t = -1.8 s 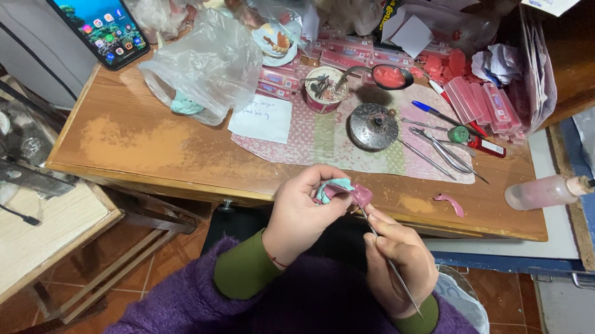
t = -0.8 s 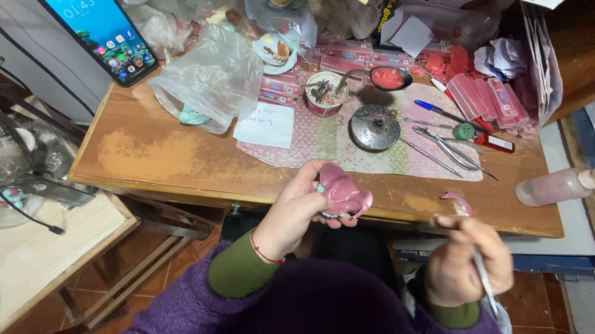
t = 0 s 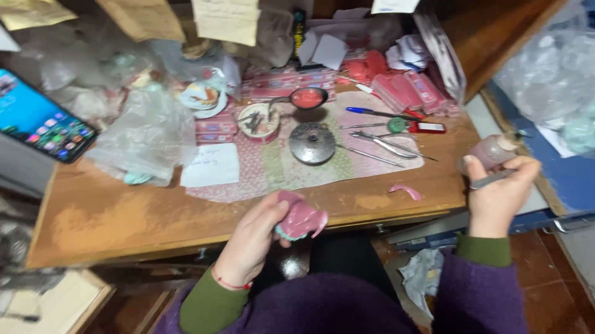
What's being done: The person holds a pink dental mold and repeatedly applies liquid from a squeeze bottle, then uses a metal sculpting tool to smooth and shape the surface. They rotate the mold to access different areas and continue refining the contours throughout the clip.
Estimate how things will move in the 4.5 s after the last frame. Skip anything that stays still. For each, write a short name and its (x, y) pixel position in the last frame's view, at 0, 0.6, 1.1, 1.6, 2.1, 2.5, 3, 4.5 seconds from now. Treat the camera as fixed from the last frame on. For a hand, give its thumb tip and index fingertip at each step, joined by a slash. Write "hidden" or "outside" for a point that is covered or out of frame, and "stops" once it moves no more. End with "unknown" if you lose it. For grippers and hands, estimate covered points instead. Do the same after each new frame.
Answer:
pink wax-covered teal dental mold: (299, 218) (299, 192) (295, 189) (293, 189) (294, 191) (291, 198) (310, 206) (314, 207)
metal sculpting knife: (497, 176) (375, 238) (354, 240) (348, 238) (352, 239) (381, 234) (499, 178) (347, 242)
translucent pinkish squeeze bottle: (491, 152) (341, 225) (317, 230) (311, 225) (314, 226) (349, 217) (486, 156) (436, 152)
left hand: (282, 204)/(300, 200) (288, 207)/(288, 181) (285, 207)/(286, 175) (284, 207)/(283, 174) (285, 210)/(284, 175) (288, 214)/(291, 181) (298, 211)/(305, 188) (301, 218)/(315, 194)
right hand: (468, 162)/(507, 168) (339, 244)/(370, 226) (316, 248)/(346, 232) (312, 243)/(341, 232) (316, 241)/(344, 233) (344, 232)/(376, 224) (463, 164)/(501, 170) (321, 230)/(335, 227)

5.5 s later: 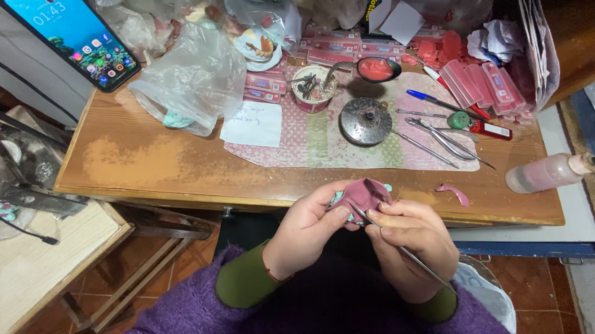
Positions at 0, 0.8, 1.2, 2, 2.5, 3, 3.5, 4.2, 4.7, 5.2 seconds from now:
pink wax-covered teal dental mold: (363, 199) (359, 196) (359, 196) (359, 197) (360, 202) (340, 217) (344, 232) (350, 244) (353, 235) (358, 235)
metal sculpting knife: (402, 247) (398, 250) (402, 251) (406, 251) (406, 249) (453, 234) (386, 211) (381, 214) (388, 211) (394, 210)
left hand: (348, 210)/(365, 184) (345, 208)/(358, 181) (345, 207)/(358, 180) (345, 207)/(358, 184) (344, 211)/(357, 189) (330, 203)/(344, 192) (337, 222)/(344, 201) (345, 233)/(347, 208) (343, 232)/(352, 206) (351, 244)/(359, 204)
right hand: (368, 226)/(389, 231) (365, 229)/(384, 233) (369, 231)/(386, 234) (374, 235)/(390, 238) (374, 242)/(386, 240) (429, 230)/(432, 221) (361, 232)/(381, 222) (351, 239)/(377, 228) (356, 237)/(382, 225) (361, 236)/(388, 223)

